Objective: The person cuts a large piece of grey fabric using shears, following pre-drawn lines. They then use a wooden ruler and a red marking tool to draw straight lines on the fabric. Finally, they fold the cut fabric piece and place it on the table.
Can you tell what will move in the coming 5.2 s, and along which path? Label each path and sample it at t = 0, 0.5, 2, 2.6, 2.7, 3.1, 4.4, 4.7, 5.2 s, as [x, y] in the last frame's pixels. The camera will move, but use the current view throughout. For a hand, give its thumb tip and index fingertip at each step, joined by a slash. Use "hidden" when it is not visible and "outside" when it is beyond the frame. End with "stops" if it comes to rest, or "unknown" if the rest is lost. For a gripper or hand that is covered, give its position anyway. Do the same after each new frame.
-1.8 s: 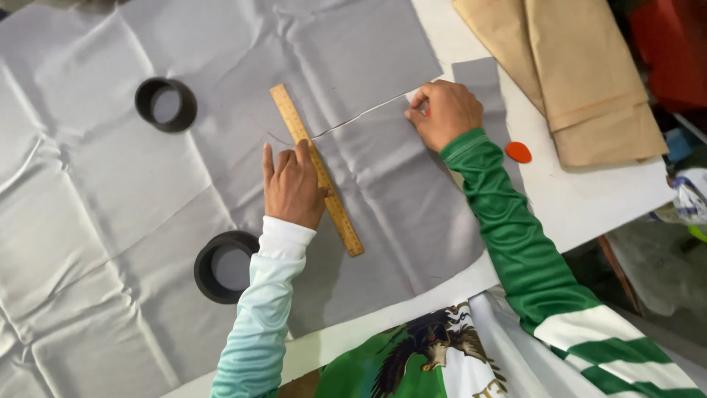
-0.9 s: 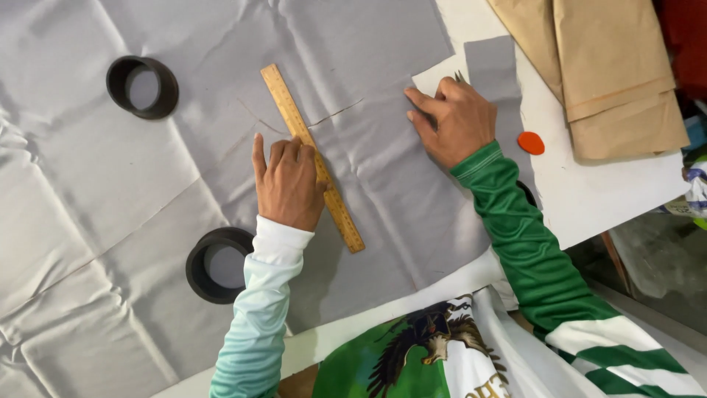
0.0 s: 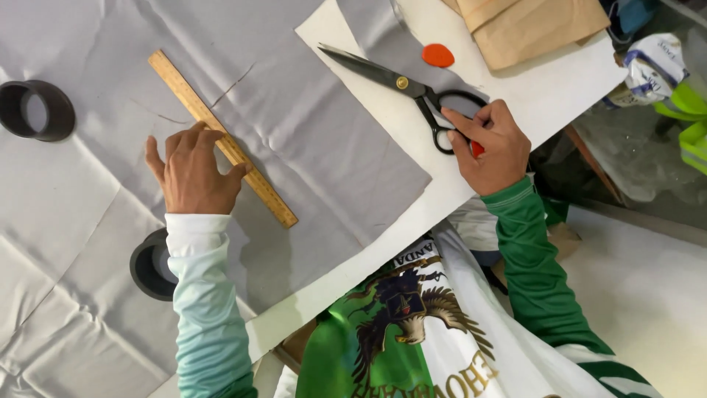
wooden ruler: [223, 139] [224, 142] [358, 205] stops
square red tailor's chalk: [477, 149] [491, 148] [350, 290] [375, 297] [383, 295] [429, 236] [428, 179] [424, 178] [418, 172]
cut grey fabric piece: [260, 227] [260, 227] [260, 227] [260, 227] [260, 227] [260, 227] [228, 257] [224, 260] [223, 262]
black tailor's shears: [403, 83] [352, 128] stops
left hand: [246, 169]/[220, 137] [227, 214]/[202, 200] [352, 194]/[357, 171] [357, 211]/[368, 174] [358, 211]/[369, 174] [356, 219]/[367, 176] [338, 195]/[362, 188] [340, 192]/[360, 189] [345, 193]/[363, 195]
right hand: [455, 129]/[446, 112] [474, 123]/[475, 108] [331, 272]/[348, 275] [364, 273]/[366, 276] [375, 271]/[375, 274] [439, 233]/[447, 215] [401, 175]/[422, 175] [394, 175]/[409, 179] [402, 153]/[416, 179]

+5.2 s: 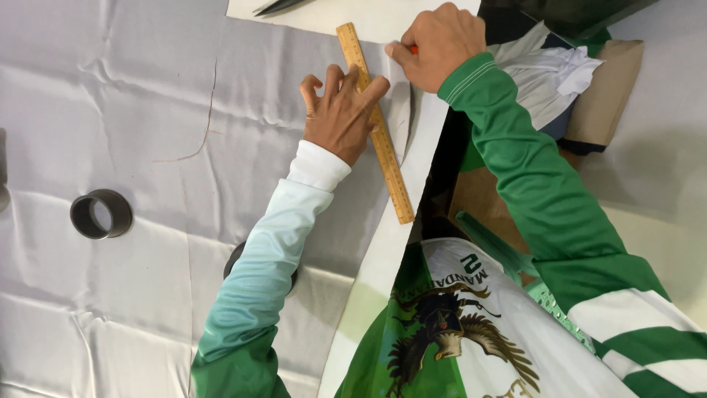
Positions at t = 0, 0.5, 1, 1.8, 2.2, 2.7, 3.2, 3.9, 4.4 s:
wooden ruler: [376, 123] [377, 123] [376, 126] [375, 125] [374, 122] [375, 124] [378, 143] [369, 158] [370, 158]
square red tailor's chalk: [413, 50] [383, 39] [397, 53] [380, 71] [445, 221] [440, 184] [487, 193] [480, 167] [485, 156]
cut grey fabric piece: [287, 216] [287, 216] [285, 218] [282, 214] [266, 213] [280, 224] stops
left hand: [361, 118]/[373, 96] [363, 109]/[392, 99] [342, 117]/[364, 118] [350, 112]/[367, 113] [345, 122]/[361, 118] [351, 105]/[373, 56] [389, 157]/[360, 137] [414, 168]/[370, 159] [411, 170]/[374, 156]
right hand: [386, 43]/[417, 60] [356, 55]/[375, 67] [396, 47]/[394, 31] [383, 55]/[387, 63] [444, 212]/[446, 208] [445, 178]/[452, 196] [456, 198]/[467, 210] [455, 188]/[473, 190] [465, 174]/[468, 176]

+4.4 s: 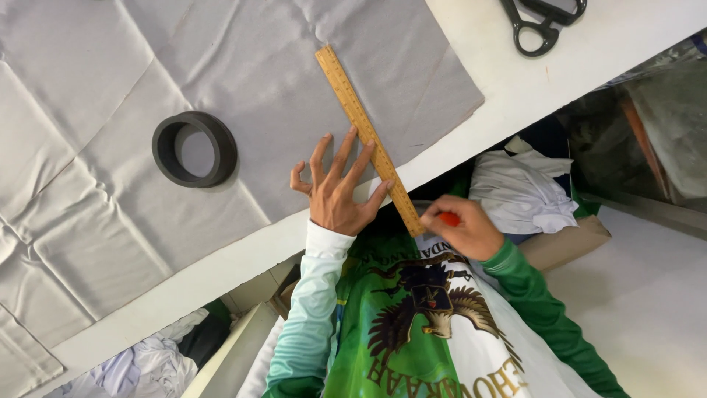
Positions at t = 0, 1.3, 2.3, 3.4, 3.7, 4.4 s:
square red tailor's chalk: [449, 219] [457, 98] [506, 98] [459, 141] [460, 158] hidden
left hand: [391, 180]/[374, 144] [391, 178]/[373, 149] [390, 178]/[373, 158] stops
right hand: [423, 219]/[424, 221] [463, 94]/[473, 95] [466, 95]/[485, 93] [464, 147]/[435, 122] [468, 139]/[452, 117] [489, 189]/[490, 193]

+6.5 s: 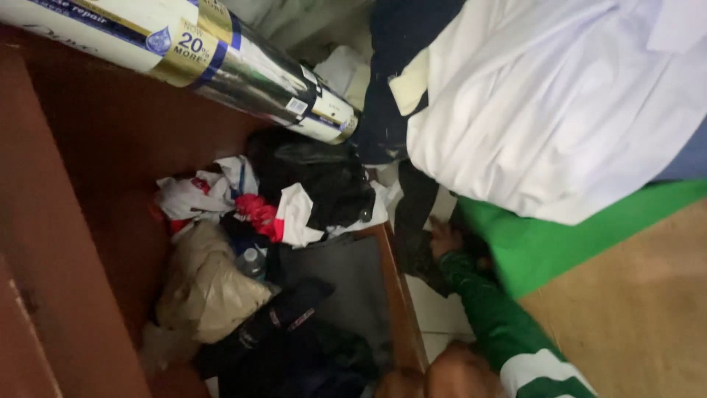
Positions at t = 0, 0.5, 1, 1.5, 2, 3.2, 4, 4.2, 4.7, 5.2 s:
right hand: [435, 241]/[432, 230] [433, 250]/[430, 249] [485, 337]/[474, 318] unknown

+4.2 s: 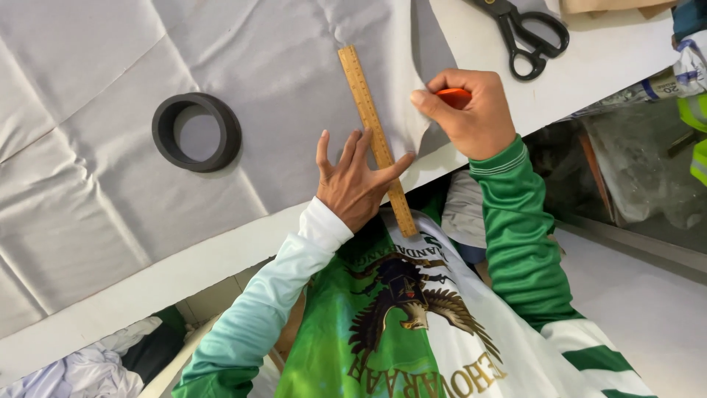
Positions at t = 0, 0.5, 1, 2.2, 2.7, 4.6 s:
wooden ruler: [378, 142] [378, 141] [381, 158] [379, 154] [416, 156] hidden
square red tailor's chalk: [453, 97] [440, 111] [416, 151] [433, 220] hidden hidden
cut grey fabric piece: [249, 124] [250, 126] [247, 128] [245, 126] [243, 112] [179, 188]
left hand: [386, 170]/[405, 157] [384, 179]/[384, 165] [392, 183]/[380, 167] [386, 179]/[392, 148] [343, 180]/[315, 147] [296, 217]/[293, 220]
right hand: [412, 93]/[427, 112] [407, 116]/[409, 118] [404, 145]/[410, 138] [415, 216]/[414, 218] [426, 204]/[422, 210] outside

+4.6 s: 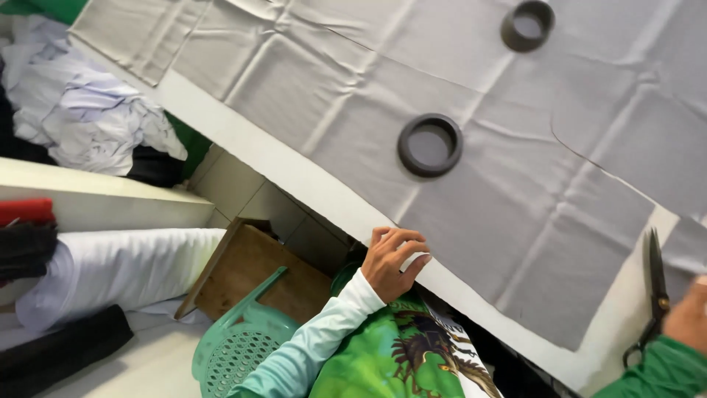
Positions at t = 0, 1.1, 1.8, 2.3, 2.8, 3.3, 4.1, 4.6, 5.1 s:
cut grey fabric piece: [403, 160] [389, 143] [386, 136] [388, 127] [480, 173] [472, 194] [477, 189] [479, 180] [478, 181]
large black ring weight: [430, 145] [434, 121] [436, 11] stops
left hand: [430, 254]/[426, 252] [203, 47]/[177, 36] [199, 50]/[189, 48] outside [429, 77]/[422, 51] [466, 216]/[469, 196] [401, 104]/[388, 99] [387, 97]/[384, 100] [394, 98]/[383, 98]
right hand: [704, 275]/[692, 303] [405, 126]/[455, 93] [401, 23]/outside [553, 247]/[587, 249] [559, 302]/[570, 315] [571, 294]/[587, 309] [573, 243]/[581, 270] [623, 231]/[625, 217] [596, 232]/[651, 208]

